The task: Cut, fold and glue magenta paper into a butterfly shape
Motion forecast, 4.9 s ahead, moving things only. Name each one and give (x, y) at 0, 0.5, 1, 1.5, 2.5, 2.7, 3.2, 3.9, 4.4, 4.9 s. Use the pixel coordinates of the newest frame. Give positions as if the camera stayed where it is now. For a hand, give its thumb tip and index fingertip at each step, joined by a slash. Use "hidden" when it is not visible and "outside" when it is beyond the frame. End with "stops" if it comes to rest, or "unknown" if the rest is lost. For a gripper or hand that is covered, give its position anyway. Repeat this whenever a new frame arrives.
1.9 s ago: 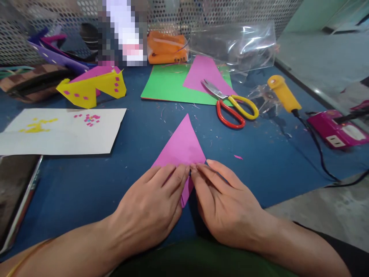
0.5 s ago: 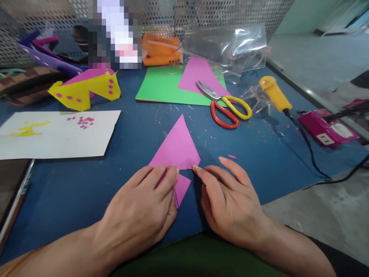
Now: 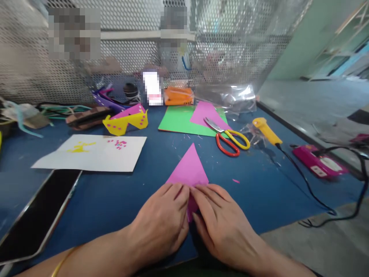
left hand: (191, 212)/(191, 201) (189, 216)/(190, 195) (186, 212)/(188, 196) (186, 209)/(188, 191) (189, 214)/(190, 195) (189, 213)/(190, 193) (190, 210)/(192, 192) (190, 207)/(191, 194) stops
right hand: (198, 211)/(190, 193) (191, 213)/(184, 197) (191, 214)/(185, 196) (190, 212)/(187, 194) (202, 209)/(192, 191) (202, 208)/(192, 191) (206, 210)/(200, 190) (210, 209)/(202, 191) (199, 214)/(190, 194) (195, 211)/(188, 194)

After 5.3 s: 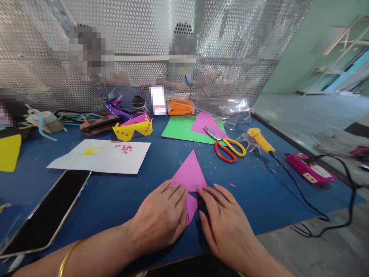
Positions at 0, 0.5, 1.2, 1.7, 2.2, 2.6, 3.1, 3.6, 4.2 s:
folded magenta paper triangle: (189, 178) (189, 177) (191, 177) (190, 176) (190, 177) (191, 179) (182, 187) (211, 186) (204, 193)
left hand: (189, 208)/(191, 195) (198, 227)/(197, 195) (201, 232)/(194, 193) (202, 225)/(195, 192) (201, 227)/(192, 193) (198, 225)/(193, 194) (170, 210)/(180, 202) (177, 178)/(185, 183) (182, 195)/(187, 195)
right hand: (203, 211)/(196, 194) (208, 209)/(200, 194) (208, 210)/(201, 194) (196, 211)/(193, 192) (201, 211)/(199, 193) (213, 209)/(208, 188) (215, 198)/(207, 193) (222, 174)/(219, 175) (193, 207)/(197, 212)

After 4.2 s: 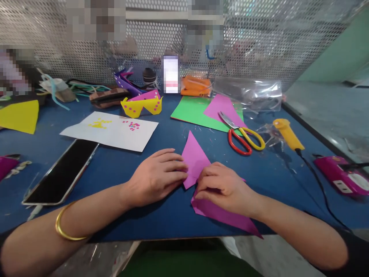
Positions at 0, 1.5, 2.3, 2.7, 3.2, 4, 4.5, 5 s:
folded magenta paper triangle: (208, 181) (202, 177) (198, 173) (198, 173) (201, 175) (202, 178) stops
left hand: (184, 179)/(189, 180) (184, 182)/(186, 184) (183, 175)/(186, 180) (183, 175)/(184, 180) stops
right hand: (194, 193)/(197, 198) (195, 178)/(195, 184) (196, 177)/(195, 184) (195, 177)/(195, 183) (195, 176)/(196, 182) (196, 177)/(198, 183) stops

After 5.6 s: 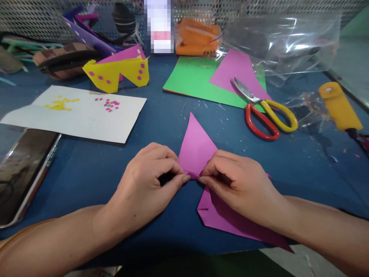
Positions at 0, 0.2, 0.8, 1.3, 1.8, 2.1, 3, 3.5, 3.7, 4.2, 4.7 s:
folded magenta paper triangle: (211, 178) (212, 178) (211, 178) (211, 179) (212, 180) (207, 168) (209, 169) (208, 167) (217, 185) (211, 166) (214, 171)
left hand: (186, 171)/(182, 179) (184, 170)/(181, 180) (184, 169)/(180, 179) (183, 168)/(179, 179) (182, 167)/(178, 179) (183, 168)/(179, 179) (178, 164)/(175, 172) (201, 218)/(196, 181) (204, 220)/(197, 179) (204, 228)/(199, 183) (206, 222)/(196, 181)
right hand: (203, 174)/(208, 182) (203, 174)/(209, 182) (204, 176)/(209, 183) (205, 173)/(209, 182) (217, 175)/(202, 174) (222, 212)/(196, 195) (215, 211)/(202, 188) (218, 209)/(203, 188) (231, 191)/(206, 177) (223, 205)/(205, 187) (222, 209)/(204, 187)

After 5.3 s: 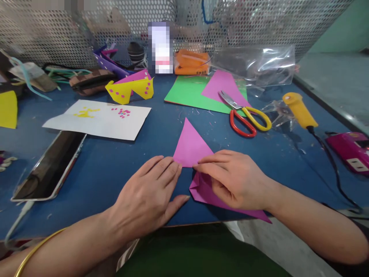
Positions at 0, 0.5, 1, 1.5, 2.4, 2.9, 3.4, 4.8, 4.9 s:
folded magenta paper triangle: (205, 168) (204, 165) (204, 166) (205, 168) (210, 175) stops
left hand: (188, 190)/(184, 168) (185, 199)/(181, 169) (195, 209)/(196, 172) (198, 220)/(199, 179) (197, 221)/(200, 182) (196, 223)/(199, 181) (197, 223)/(195, 176) (207, 219)/(190, 171) (207, 218)/(190, 170)
right hand: (212, 176)/(195, 171) (211, 184)/(195, 173) (214, 184)/(195, 171) (214, 180)/(196, 169) (193, 165)/(203, 162) (191, 167)/(203, 161) (189, 168)/(203, 163) (191, 165)/(202, 163) (191, 165)/(202, 163)

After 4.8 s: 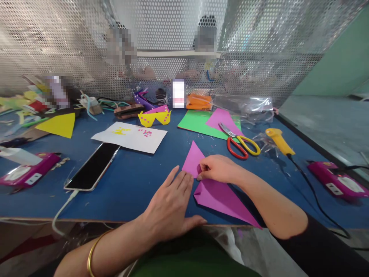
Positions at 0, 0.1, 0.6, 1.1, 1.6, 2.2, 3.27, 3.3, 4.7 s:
folded magenta paper triangle: (211, 187) (210, 186) (211, 186) (212, 186) (212, 186) (211, 185) (204, 172) (205, 172) (209, 181)
yellow hot glue gun: (280, 142) (280, 142) (280, 142) (280, 142) (280, 142) (280, 142) (280, 142) (280, 142) (275, 133)
left hand: (208, 220)/(196, 179) (208, 219)/(196, 179) (213, 213)/(197, 179) (209, 206)/(197, 180) (209, 208)/(199, 181) (209, 211)/(199, 182) (205, 209)/(192, 178) (205, 208)/(192, 178) (202, 225)/(206, 185)
right hand: (197, 177)/(205, 176) (197, 176)/(205, 176) (197, 176)/(206, 175) (197, 176)/(205, 175) (198, 175)/(206, 176) (201, 171)/(204, 174) (210, 183)/(198, 178) (210, 184)/(198, 178) (267, 138)/(274, 134)

